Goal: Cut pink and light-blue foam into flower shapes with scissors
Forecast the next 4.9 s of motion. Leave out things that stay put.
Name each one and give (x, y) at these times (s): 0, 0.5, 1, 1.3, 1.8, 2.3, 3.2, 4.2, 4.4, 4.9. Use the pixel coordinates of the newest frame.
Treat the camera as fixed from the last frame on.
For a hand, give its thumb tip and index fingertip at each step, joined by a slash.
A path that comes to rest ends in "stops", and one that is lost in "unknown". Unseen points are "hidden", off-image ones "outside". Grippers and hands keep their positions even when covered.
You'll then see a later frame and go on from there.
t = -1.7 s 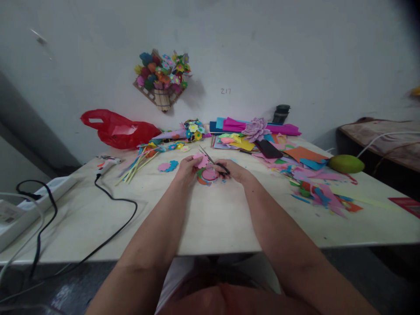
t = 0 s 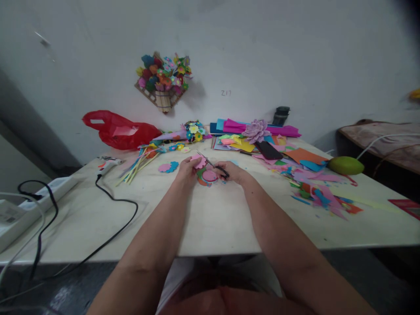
left hand: (204, 158)/(200, 157) (204, 157)/(200, 159) (207, 159)/(202, 162) (208, 160)/(205, 160) (207, 160)/(204, 160) (207, 160)/(204, 159) (206, 160)/(204, 160) (206, 156)/(200, 161) (206, 157)/(200, 161) (211, 163)/(205, 165)
right hand: (210, 171)/(216, 173) (211, 169)/(216, 174) (211, 167)/(215, 172) (211, 167)/(216, 173) (212, 168)/(216, 172) (212, 168)/(215, 173) (210, 170)/(216, 173) (211, 168)/(216, 172) (211, 168)/(216, 173) (213, 166)/(215, 164)

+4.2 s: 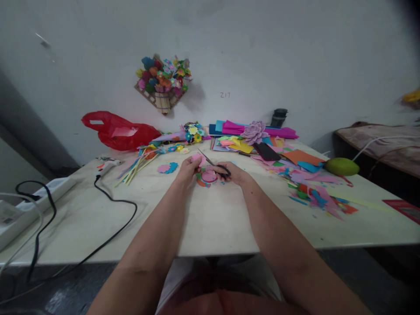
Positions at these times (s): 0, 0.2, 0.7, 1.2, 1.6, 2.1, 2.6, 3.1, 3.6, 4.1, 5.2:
black-handled scissors: (215, 165) (214, 165) (217, 161) (219, 158) (220, 158) (218, 160) (218, 160) (213, 164) (210, 165) stops
pink foam flower piece: (199, 160) (199, 160) (203, 164) (207, 166) (207, 166) (209, 168) (207, 164) (196, 155) stops
left hand: (205, 157)/(199, 162) (205, 158)/(199, 162) (210, 164)/(204, 166) (215, 170)/(211, 169) (213, 168)/(209, 168) (215, 171)/(211, 171) (211, 164)/(205, 165) (200, 154)/(195, 158) stops
right hand: (210, 169)/(215, 173) (210, 169)/(215, 173) (212, 167)/(214, 165) (214, 167)/(216, 158) (215, 166)/(216, 159) (212, 166)/(214, 158) (212, 166)/(214, 160) (207, 167)/(210, 170) stops

